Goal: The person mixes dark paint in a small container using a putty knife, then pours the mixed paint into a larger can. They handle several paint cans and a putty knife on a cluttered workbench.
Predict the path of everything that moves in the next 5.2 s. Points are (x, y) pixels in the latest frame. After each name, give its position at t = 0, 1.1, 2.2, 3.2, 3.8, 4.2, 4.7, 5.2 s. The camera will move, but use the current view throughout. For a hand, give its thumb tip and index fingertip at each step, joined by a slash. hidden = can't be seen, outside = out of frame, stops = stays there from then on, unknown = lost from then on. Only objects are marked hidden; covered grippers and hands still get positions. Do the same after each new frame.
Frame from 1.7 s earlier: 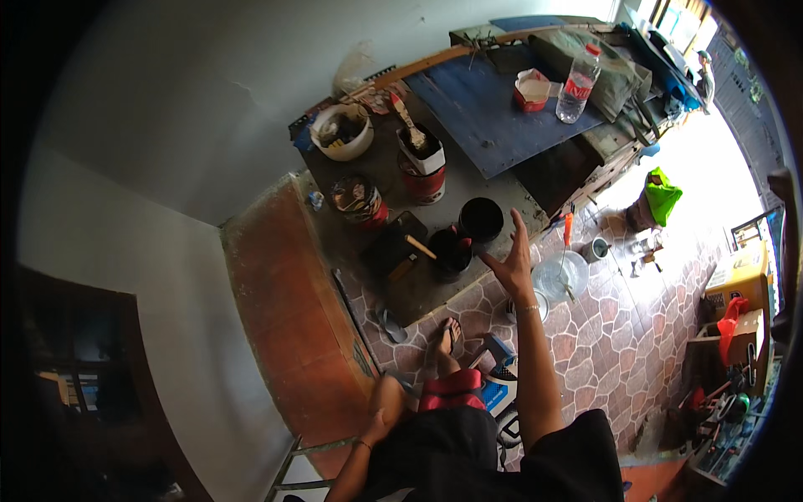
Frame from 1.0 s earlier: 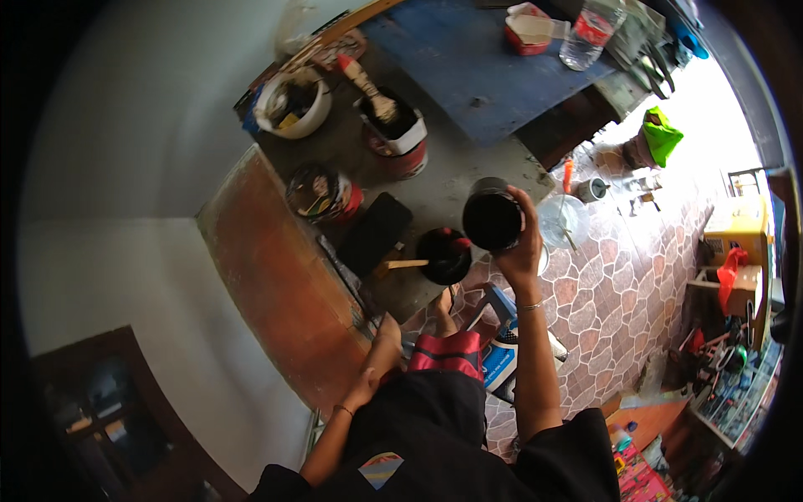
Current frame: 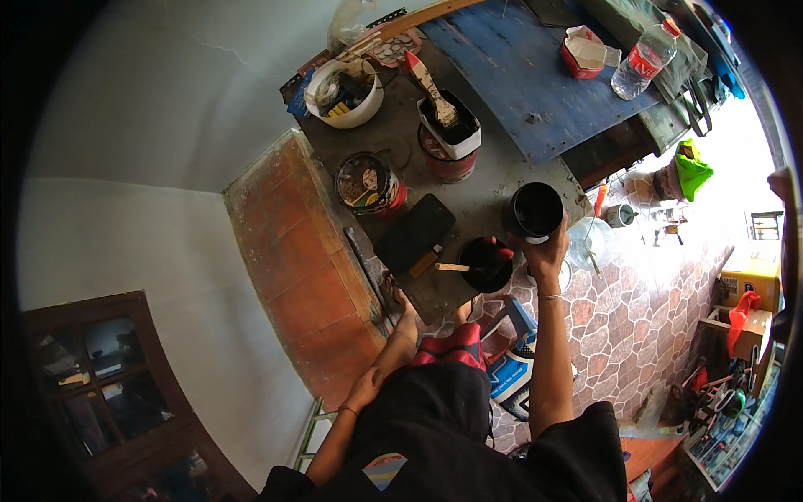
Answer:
empty black plastic cup: (534, 211) (481, 381) (451, 322) (472, 271) stops
black paint cup with stirring stick: (486, 264) (486, 264) (541, 214) (537, 207) stops
black-stained paint can: (370, 184) (370, 184) (370, 184) (370, 184) (354, 170) (351, 154) stops
black-stained paint can lid: (363, 179) (363, 179) (363, 179) (363, 179) (348, 164) (349, 148) stops
red paint can with colorful lid: (449, 158) (449, 158) (449, 158) (449, 158) (449, 158) (449, 158) (449, 158) (469, 150)
white plastic tub with paintbrush: (449, 124) (449, 124) (449, 124) (449, 124) (449, 124) (449, 124) (464, 128) (539, 89)
left hand: (382, 376)/(377, 367) (478, 401)/(459, 329) (458, 336)/(433, 294) (403, 229)/(328, 201) (389, 182)/(317, 157) (383, 179)/(325, 136) (365, 231)/(326, 183) (486, 179)/(434, 119)
right hand: (512, 232)/(555, 199) (485, 378)/(510, 333) (518, 231)/(564, 191) (511, 316)/(561, 280) (523, 316)/(573, 289) (438, 182)/(496, 131) (465, 148)/(497, 78) (533, 103)/(573, 48)

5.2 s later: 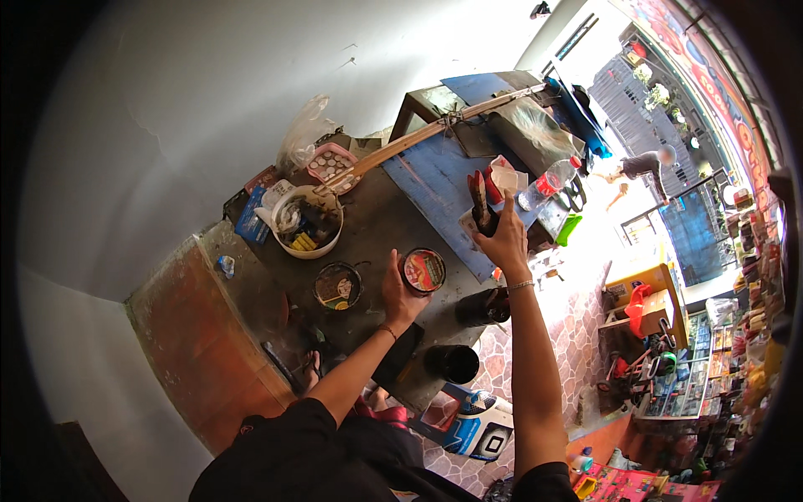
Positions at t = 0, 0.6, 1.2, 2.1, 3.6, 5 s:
red paint can with colorful lid: (422, 272) (412, 264) (401, 268) stops
left hand: (434, 292)/(392, 248) (424, 284)/(382, 243) (407, 291)/(367, 252) (359, 305)/(305, 280) (353, 322)/(322, 277) (345, 317)/(363, 280)
right hand: (476, 234)/(507, 190) (472, 228)/(497, 190) (470, 229)/(509, 194) (464, 410)/(494, 380) (417, 430)/(447, 410) (418, 429)/(436, 411)

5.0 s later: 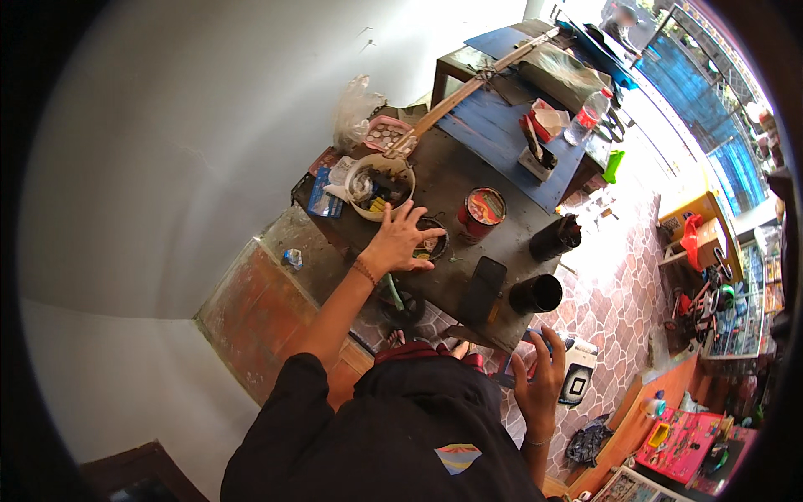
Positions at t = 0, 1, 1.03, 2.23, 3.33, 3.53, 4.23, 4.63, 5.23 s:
black-stained paint can lid: (428, 238) (425, 244) (426, 241) (456, 257) stops
left hand: (431, 267)/(443, 229) (416, 265)/(442, 230) (416, 263)/(441, 229) (585, 399)/(580, 407) (631, 470)/(629, 468) (653, 450)/(651, 447) (678, 346)/(672, 343) (672, 292)/(668, 290) (644, 284)/(639, 286)
right hand: (518, 357)/(533, 334) (496, 414)/(522, 399) (496, 414)/(523, 398) (510, 454)/(514, 455) (621, 454)/(619, 455) (653, 418)/(652, 418) (678, 349)/(677, 348) (658, 353)/(655, 354) (686, 248)/(685, 246)

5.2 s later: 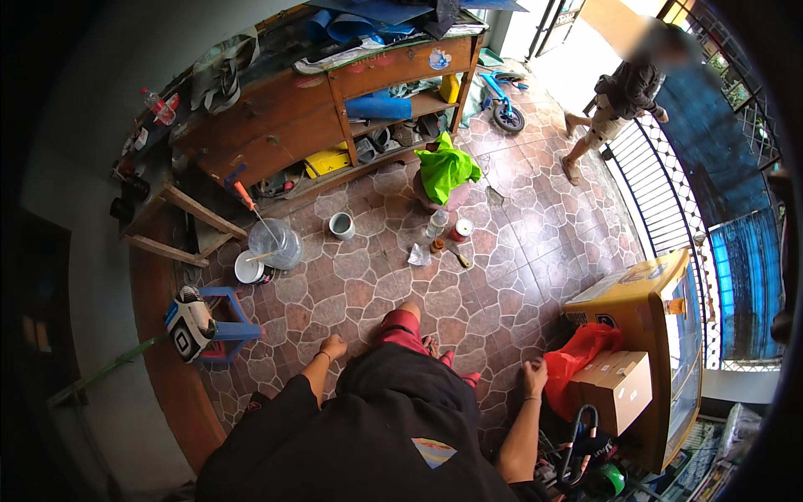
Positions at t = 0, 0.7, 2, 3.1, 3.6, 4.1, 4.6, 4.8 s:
putty knife with yellowish handle: (459, 256) (459, 256) (429, 340) (265, 357) (176, 364) (121, 306) (96, 220) (98, 201)
left hand: (345, 343)/(342, 342) (435, 330)/(421, 313) (412, 346)/(408, 346) (291, 477)/(296, 478) (189, 428)/(190, 427) (151, 336)/(153, 332) (107, 257)/(107, 249) (104, 232)/(105, 222)
right hand: (523, 364)/(531, 361) (489, 308)/(493, 304) (394, 326)/(399, 325) (272, 352)/(280, 351) (192, 365)/(194, 353) (137, 315)/(139, 305) (108, 221)/(112, 219) (111, 203)/(115, 201)

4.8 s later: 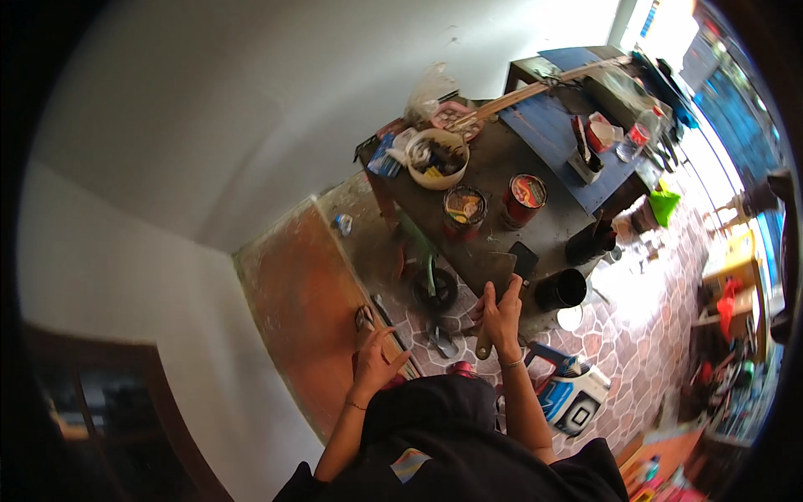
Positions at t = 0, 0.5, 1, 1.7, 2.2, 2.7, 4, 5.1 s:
putty knife with yellowish handle: (496, 289) (469, 284) (474, 279) (463, 275) (465, 257) (466, 254) (470, 257) (474, 251)
left hand: (408, 353)/(393, 330) (399, 257)/(412, 201) (448, 239)/(466, 180) (453, 241)/(481, 185) (450, 242)/(471, 187) (450, 250)/(463, 192) (452, 242)/(481, 220) (446, 234)/(480, 210)
right hand: (488, 286)/(500, 279) (467, 273)/(480, 275) (472, 269)/(484, 272) (463, 266)/(472, 273) (461, 250)/(477, 253) (459, 252)/(482, 253) (469, 250)/(470, 255) (441, 234)/(486, 245)

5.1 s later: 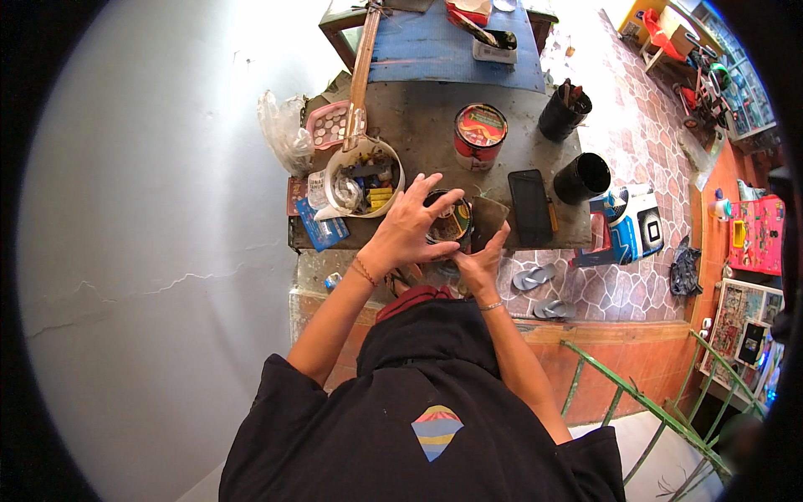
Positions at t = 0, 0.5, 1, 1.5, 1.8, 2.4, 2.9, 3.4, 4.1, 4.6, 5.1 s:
black-stained paint can: (449, 220) (451, 221) (444, 220) (444, 221) (445, 221) (449, 220) (450, 221) (444, 218) (443, 219) (472, 211) (465, 211)
black-stained paint can lid: (448, 217) (446, 216) (413, 218) (408, 227) (403, 230) (399, 238) (402, 239) (397, 237) (391, 244) (403, 241) (413, 231)
putty knife with yellowish handle: (487, 226) (487, 227) (487, 227) (487, 227) (487, 227) (494, 226) (489, 236) (482, 231) (482, 232) (512, 225) (512, 239)
left hand: (456, 243)/(462, 193) (458, 240)/(467, 200) (431, 253)/(420, 214) (426, 258)/(388, 210) (422, 260)/(380, 214) (417, 266)/(362, 223) (412, 265)/(366, 220) (413, 263)/(355, 211) (407, 266)/(351, 222) (421, 257)/(379, 226) (428, 246)/(394, 217)
right hand: (445, 241)/(491, 210) (444, 243)/(492, 212) (436, 246)/(485, 212) (439, 245)/(487, 214) (440, 244)/(486, 214) (444, 246)/(499, 221) (448, 248)/(512, 225) (435, 244)/(494, 215) (436, 243)/(488, 216) (459, 235)/(519, 218) (465, 245)/(520, 228)

